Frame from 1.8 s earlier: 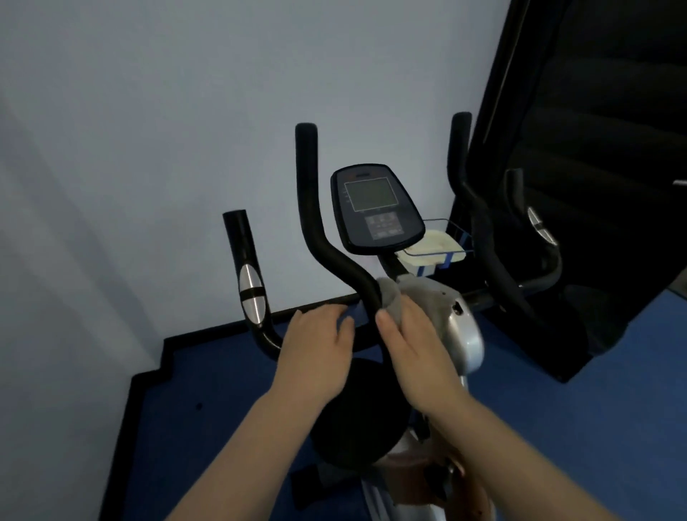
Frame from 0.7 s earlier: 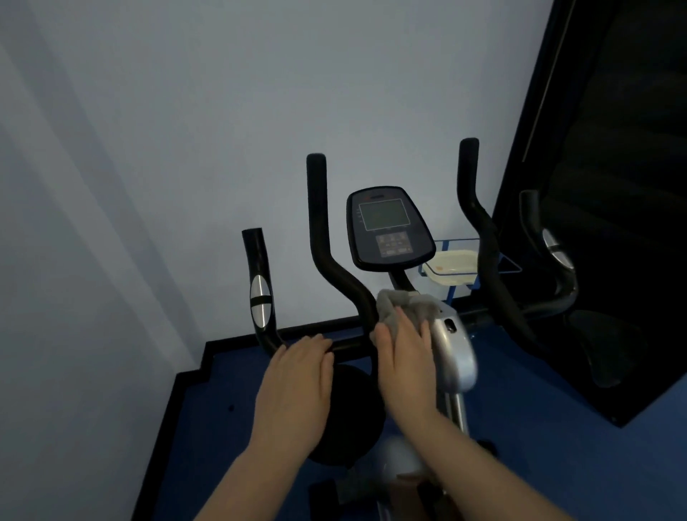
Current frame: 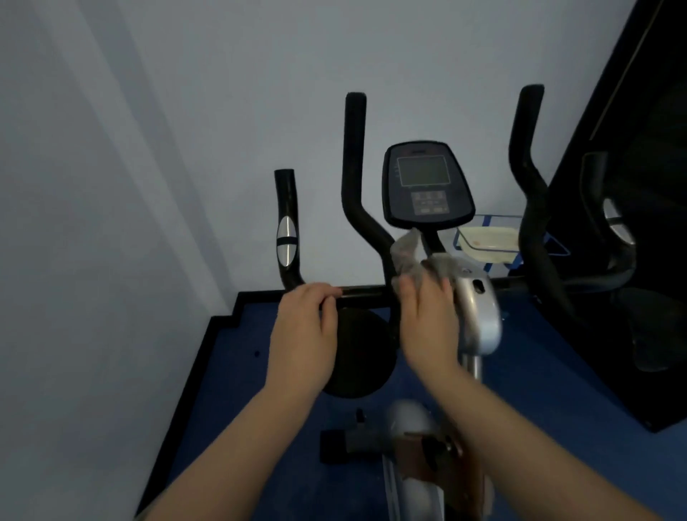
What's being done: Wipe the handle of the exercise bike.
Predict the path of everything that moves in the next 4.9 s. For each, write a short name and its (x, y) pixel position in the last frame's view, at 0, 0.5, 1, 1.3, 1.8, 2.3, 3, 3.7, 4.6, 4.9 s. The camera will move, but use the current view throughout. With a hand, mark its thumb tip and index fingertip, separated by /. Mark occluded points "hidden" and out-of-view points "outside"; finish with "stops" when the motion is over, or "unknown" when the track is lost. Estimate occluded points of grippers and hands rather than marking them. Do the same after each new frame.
gray cleaning cloth: (413, 261) (358, 308) (365, 319) (368, 310) (365, 368) (374, 333) (340, 368) (355, 344) (358, 349) (360, 350)
left hand: (329, 295)/(341, 286) (316, 303)/(340, 311) (317, 302)/(336, 314) (317, 302)/(337, 313) (321, 304)/(343, 314) (323, 304)/(343, 316) (325, 309)/(344, 325) (319, 295)/(332, 319) (326, 297)/(339, 318) (332, 298)/(340, 315)
right hand: (408, 273)/(399, 268) (381, 298)/(364, 333) (385, 310)/(365, 313) (375, 301)/(370, 309) (373, 342)/(381, 342) (377, 298)/(390, 289) (342, 354)/(341, 327) (355, 300)/(365, 289) (365, 304)/(379, 303) (374, 309)/(382, 313)

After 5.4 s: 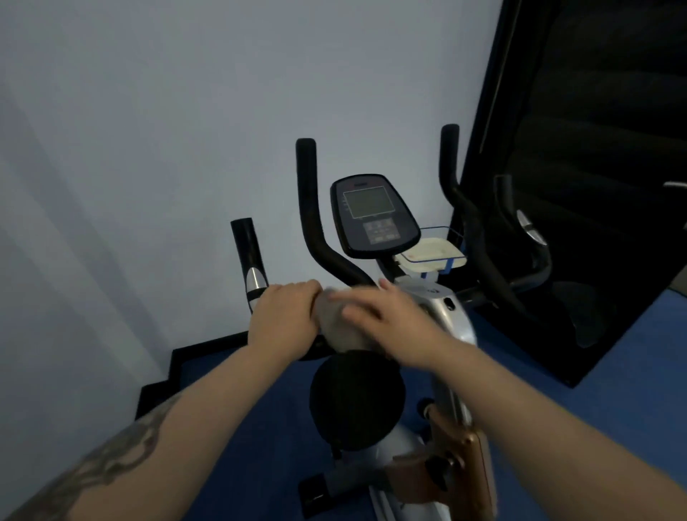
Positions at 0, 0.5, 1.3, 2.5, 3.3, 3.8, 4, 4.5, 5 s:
gray cleaning cloth: (339, 322) (303, 358) (264, 326) (276, 333) (253, 334) (246, 298) (245, 321) (245, 294) (248, 313)
left hand: (315, 300)/(315, 308) (278, 280)/(281, 287) (276, 268)/(264, 285) (268, 264)/(267, 284) (266, 264)/(267, 284) (253, 211)/(269, 234) (276, 215)/(277, 239) (273, 206)/(288, 227) (269, 229)/(272, 237)
right hand: (345, 309)/(328, 297) (295, 325)/(289, 325) (261, 326)/(274, 302) (310, 306)/(305, 314) (276, 323)/(275, 312) (268, 271)/(280, 273) (250, 315)/(274, 310) (256, 281)/(266, 259) (253, 309)/(278, 284)

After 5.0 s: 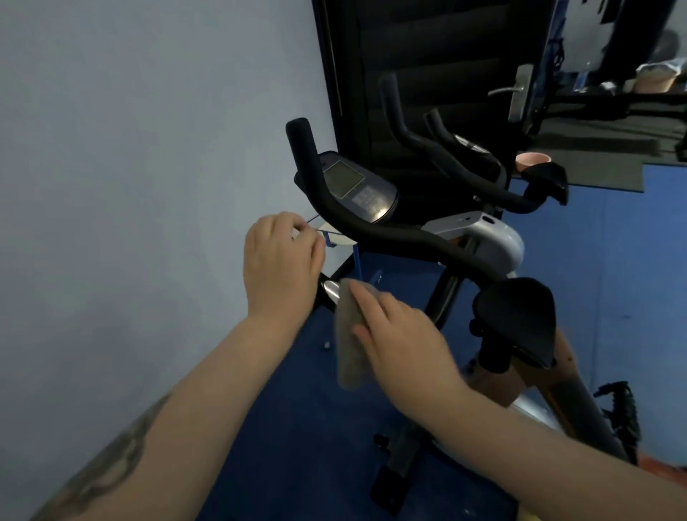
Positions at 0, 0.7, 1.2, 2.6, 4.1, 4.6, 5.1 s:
gray cleaning cloth: (350, 331) (393, 323) (403, 308) (338, 308) (403, 337) (419, 275) (406, 237)
left hand: (310, 235)/(307, 245) (353, 275)/(349, 299) (349, 274)/(349, 297) (297, 243)/(313, 235) (356, 278)/(368, 290) (355, 277)/(369, 290) (372, 237)/(377, 227)
right hand: (357, 321)/(358, 284) (413, 298)/(464, 288) (426, 280)/(472, 265) (347, 313)/(342, 279) (385, 334)/(392, 290) (430, 232)/(428, 245) (403, 221)/(392, 233)

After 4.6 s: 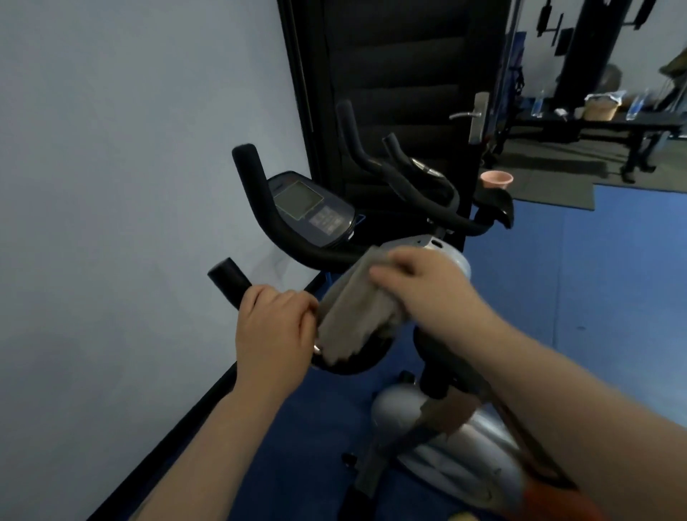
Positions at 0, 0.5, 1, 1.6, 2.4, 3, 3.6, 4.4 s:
gray cleaning cloth: (357, 305) (355, 263) (353, 265) (369, 263) (408, 240) (411, 246) stops
left hand: (299, 305)/(314, 317) (320, 263)/(326, 253) (340, 270)/(326, 234) (328, 263)/(321, 239) (401, 252)/(389, 250) (398, 255)/(388, 258) (400, 249)/(385, 257) (397, 253)/(395, 253)
right hand: (368, 263)/(366, 276) (351, 247)/(342, 259) (345, 257)/(323, 244) (371, 256)/(345, 236) (415, 257)/(395, 244) (425, 274)/(408, 261) (406, 265)/(385, 266) (414, 274)/(408, 280)

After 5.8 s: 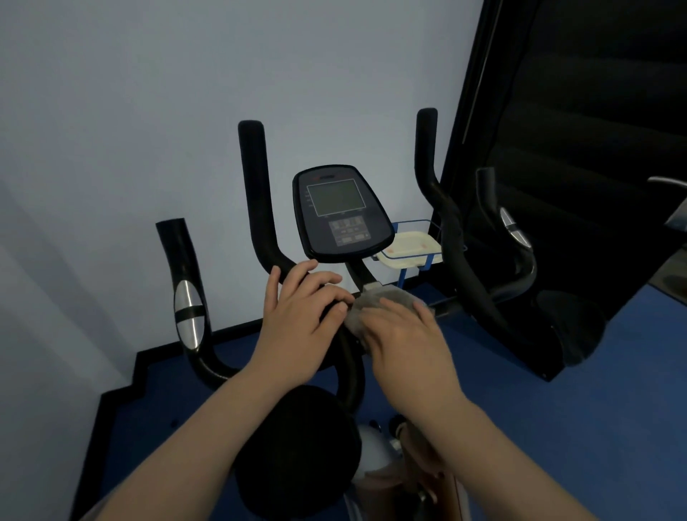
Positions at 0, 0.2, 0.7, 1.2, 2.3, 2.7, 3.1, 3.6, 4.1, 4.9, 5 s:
gray cleaning cloth: (376, 304) (382, 306) (378, 303) (379, 305) (381, 305) (376, 299) (372, 313) (380, 310) (375, 307) (390, 320) (388, 319)
right hand: (368, 332)/(353, 328) (367, 345)/(352, 333) (366, 319)/(350, 316) (362, 345)/(355, 331) (366, 332)/(358, 338) (359, 311)/(351, 325) (368, 313)/(358, 326) (367, 326)/(356, 310) (367, 323)/(361, 313) (411, 359)/(398, 346) (406, 339)/(393, 341)

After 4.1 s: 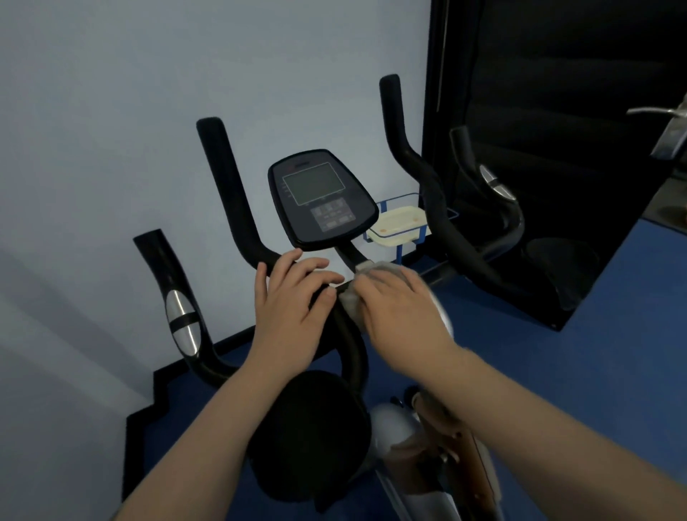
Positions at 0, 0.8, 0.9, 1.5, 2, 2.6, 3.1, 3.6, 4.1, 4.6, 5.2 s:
gray cleaning cloth: (367, 285) (384, 294) (380, 293) (322, 292) (278, 330) (209, 363) (185, 311) (175, 273) (194, 347) (252, 340) (311, 340)
left hand: (330, 283)/(346, 277) (329, 282)/(346, 279) (329, 281)/(346, 279) (235, 294)/(259, 283) (241, 334)/(254, 342) (184, 297)/(211, 304) (171, 279)/(198, 286) (144, 229)/(184, 224) (178, 261)/(199, 237) (204, 298)/(211, 318) (206, 299)/(209, 319)
right hand: (362, 301)/(355, 293) (410, 329)/(395, 318) (401, 309)/(389, 314) (321, 266)/(329, 274) (267, 348)/(268, 338) (197, 367)/(213, 338) (181, 304)/(202, 300) (176, 288)/(188, 270) (198, 347)/(223, 332) (248, 345)/(299, 334) (301, 337)/(350, 347)

